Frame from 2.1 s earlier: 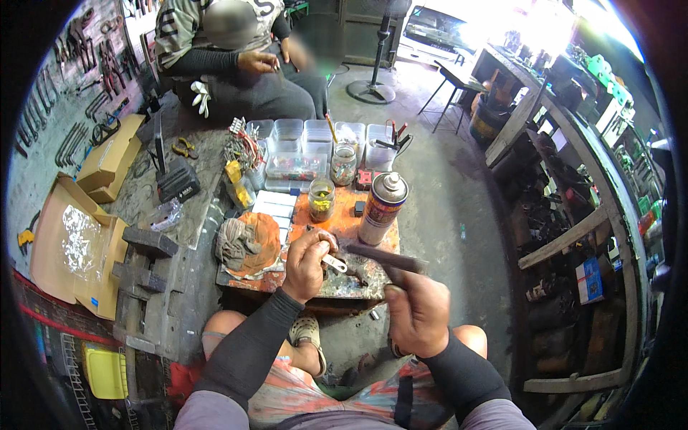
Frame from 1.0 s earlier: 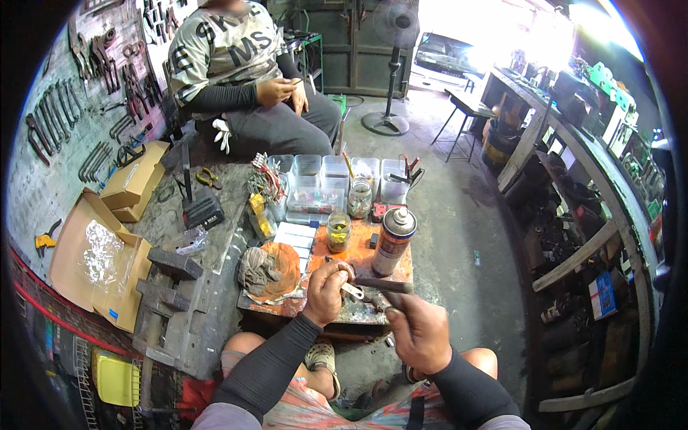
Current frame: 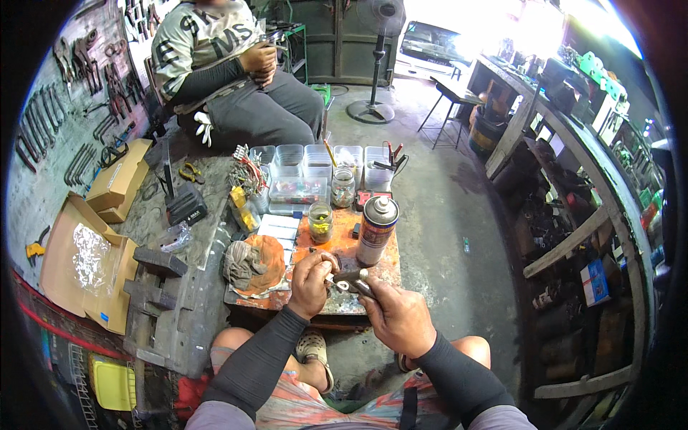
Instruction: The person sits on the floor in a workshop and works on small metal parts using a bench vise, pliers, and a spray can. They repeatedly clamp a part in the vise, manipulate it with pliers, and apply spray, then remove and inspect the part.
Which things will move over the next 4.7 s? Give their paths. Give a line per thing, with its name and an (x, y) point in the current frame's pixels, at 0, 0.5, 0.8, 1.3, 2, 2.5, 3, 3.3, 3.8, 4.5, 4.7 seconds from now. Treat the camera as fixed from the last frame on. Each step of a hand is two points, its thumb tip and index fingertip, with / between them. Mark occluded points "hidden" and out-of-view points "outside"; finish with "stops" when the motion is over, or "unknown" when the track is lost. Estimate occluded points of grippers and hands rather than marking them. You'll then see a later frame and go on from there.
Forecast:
small metal hammer: (358, 282) (372, 272) (376, 271) (374, 273) (369, 271) (378, 269) (373, 286) (410, 268) (408, 276) (417, 274) (405, 275)
thin metal linkage rod with brass lever end: (337, 283) (336, 275) (332, 271) (320, 258) (316, 253) (313, 287) (351, 320) (366, 304) (373, 297) (374, 290) (366, 287)
left hand: (324, 262)/(333, 269) (333, 257)/(333, 268) (355, 276)/(342, 274) (327, 261)/(326, 241) (319, 260)/(323, 262) (310, 263)/(320, 264) (351, 303)/(367, 305) (338, 292)/(358, 284) (342, 267)/(358, 272) (337, 274)/(348, 278) (329, 266)/(343, 272)
right hand: (365, 302)/(368, 281) (376, 294)/(380, 277) (381, 291)/(385, 271) (378, 293)/(383, 274) (377, 294)/(381, 274) (378, 290)/(386, 275) (370, 297)/(371, 285) (398, 277)/(402, 273) (399, 286)/(407, 296) (407, 283)/(416, 287) (397, 287)/(407, 292)

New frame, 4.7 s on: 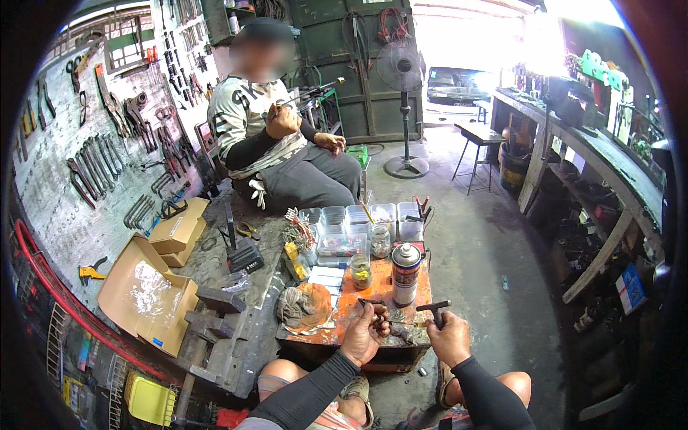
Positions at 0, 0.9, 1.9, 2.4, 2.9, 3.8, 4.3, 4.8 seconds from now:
small metal hammer: (435, 311) (429, 335) (435, 335) (435, 340) (455, 334) (438, 332) (436, 335) (429, 345)
left hand: (368, 305)/(380, 311) (370, 292)/(381, 294) (393, 294)/(401, 301) (399, 298)/(408, 306) (392, 296)/(402, 303) (390, 291)/(400, 299) (387, 294)/(396, 302) (384, 296)/(394, 303)
right hand: (429, 322)/(438, 326) (434, 343)/(435, 329) (438, 348)/(439, 340) (440, 349)/(438, 337) (450, 346)/(450, 329) (446, 348)/(447, 335) (441, 351)/(444, 338) (435, 353)/(438, 343)

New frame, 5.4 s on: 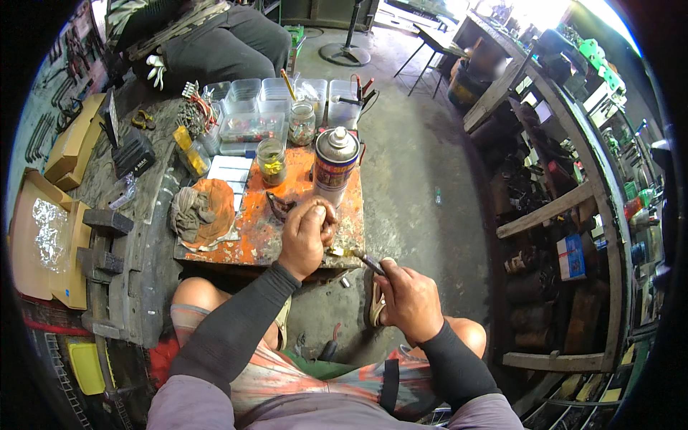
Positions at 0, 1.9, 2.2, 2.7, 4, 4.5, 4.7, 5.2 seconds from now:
small metal hammer: (367, 261) (374, 249) (373, 248) (378, 249) (309, 236) stops
thin metal linkage rod with brass lever end: (333, 248) (343, 251) (344, 246) (337, 246) (134, 302) (128, 214) (120, 206) (114, 200)
bench vise screw handle: hidden hidden hidden hidden hidden (141, 380) (141, 380) (102, 373)
left hand: (317, 206)/(329, 220) (326, 219)/(334, 236) (332, 216)/(339, 232) (324, 216)/(332, 231) (83, 232)/(104, 253) (94, 361)/(97, 360) (133, 369)/(142, 370) (80, 370)/(79, 356)
right hand: (380, 278)/(384, 264) (379, 267)/(385, 259) (380, 266)/(386, 254) (380, 268)/(388, 259) (166, 317)/(163, 303) (140, 251)/(146, 244) (138, 245)/(143, 237) (135, 231)/(137, 221)

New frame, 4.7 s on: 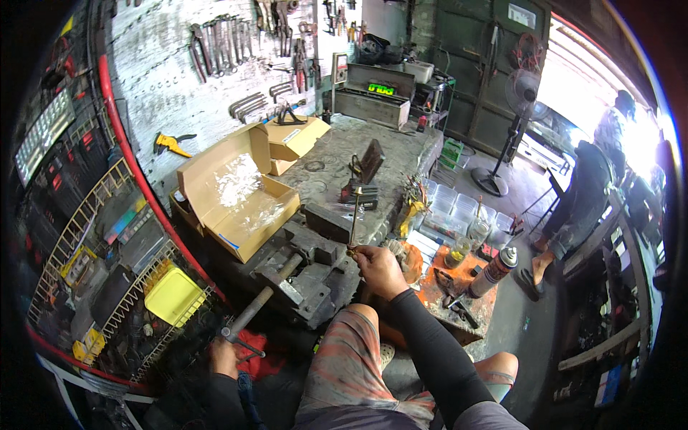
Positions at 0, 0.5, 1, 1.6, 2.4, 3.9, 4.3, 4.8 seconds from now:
thin metal linkage rod with brass lever end: (354, 223) (346, 215) (343, 218) (353, 220) (356, 219) (385, 317) (388, 312) (403, 306)
bench vise screw handle: (241, 343) (210, 313) (220, 314) (206, 310) (221, 317) (250, 335) stops
left hand: (229, 331)/(236, 338) (172, 291)/(182, 283) (210, 326)/(212, 305) (211, 342)/(219, 309) (235, 342)/(232, 314) (381, 332)/(385, 314) (379, 328)/(380, 305) (402, 316)/(393, 313)
right hand: (356, 255)/(356, 253) (355, 245)/(355, 240) (344, 245)/(344, 242) (357, 244)/(352, 243) (351, 245)/(348, 239) (407, 300)/(413, 291) (414, 312)/(414, 298) (422, 304)/(417, 296)

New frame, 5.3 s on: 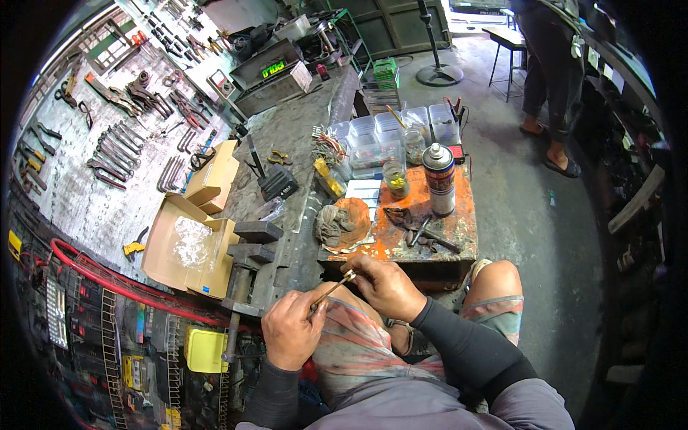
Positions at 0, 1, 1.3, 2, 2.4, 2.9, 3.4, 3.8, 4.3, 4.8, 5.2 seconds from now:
thin metal linkage rod with brass lever end: (331, 290) (324, 294) (320, 295) (317, 289) (304, 280) (262, 241) (258, 240) (254, 239) (249, 237) (255, 235) (266, 239)
bench vise screw handle: (237, 358) (237, 358) (237, 358) (237, 358) (237, 358) (237, 358) (237, 358) (237, 358) (260, 352) (245, 346) (234, 354)
left hand: (321, 305)/(316, 297) (315, 303)/(310, 295) (313, 298)/(307, 292) (298, 297)/(286, 296) (285, 294)/(279, 289) (246, 243)/(246, 239) (243, 242)/(244, 235) (202, 299)/(193, 289) (238, 342)/(244, 340) (253, 357)/(248, 344) (253, 360)/(255, 340)
right hand: (355, 279)/(350, 266) (348, 289)/(342, 275) (346, 295)/(341, 279) (350, 281)/(350, 267) (338, 291)/(330, 259) (284, 236)/(285, 230) (276, 242)/(276, 234) (276, 241)/(275, 231) (275, 238)/(275, 229) (281, 239)/(281, 231) (292, 229)/(290, 221)

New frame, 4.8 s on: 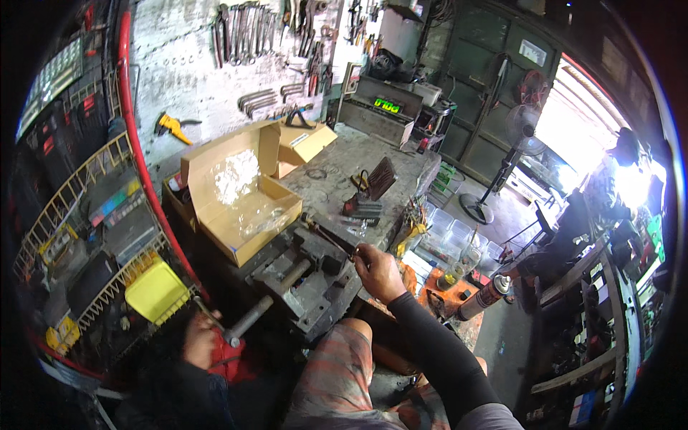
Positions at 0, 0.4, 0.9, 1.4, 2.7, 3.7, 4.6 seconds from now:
thin metal linkage rod with brass lever end: (331, 238) (350, 253) (415, 348) (441, 332) (456, 328) (439, 319) (439, 317)
left hand: (222, 340)/(220, 322) (265, 358)/(275, 337) (372, 350)/(384, 321) (425, 314)/(413, 323) (451, 310)/(443, 308) (428, 301)/(422, 303) (423, 297)/(422, 302)
right hand: (356, 261)/(359, 253) (385, 264)/(386, 256) (447, 316)/(450, 310) (456, 332)/(465, 323) (473, 322)/(472, 320) (465, 319)/(464, 314) (470, 320)/(471, 313)

